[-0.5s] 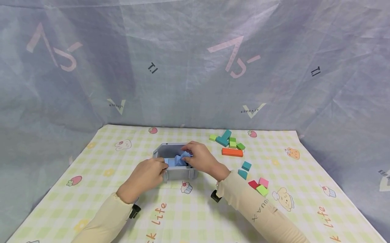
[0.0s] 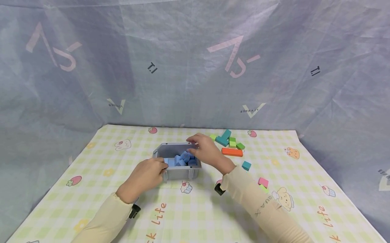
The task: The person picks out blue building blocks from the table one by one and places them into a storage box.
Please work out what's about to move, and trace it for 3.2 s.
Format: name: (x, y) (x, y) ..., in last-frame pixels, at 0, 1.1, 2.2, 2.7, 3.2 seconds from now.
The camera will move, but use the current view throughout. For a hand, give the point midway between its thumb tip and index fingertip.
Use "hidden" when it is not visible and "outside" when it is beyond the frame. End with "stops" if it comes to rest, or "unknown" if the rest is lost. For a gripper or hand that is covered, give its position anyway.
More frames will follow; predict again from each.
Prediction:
small light blue block: hidden (202, 150) (211, 148) (216, 135) (184, 155)
right hand: (187, 146) (203, 149) (212, 148) (216, 136) (185, 157)

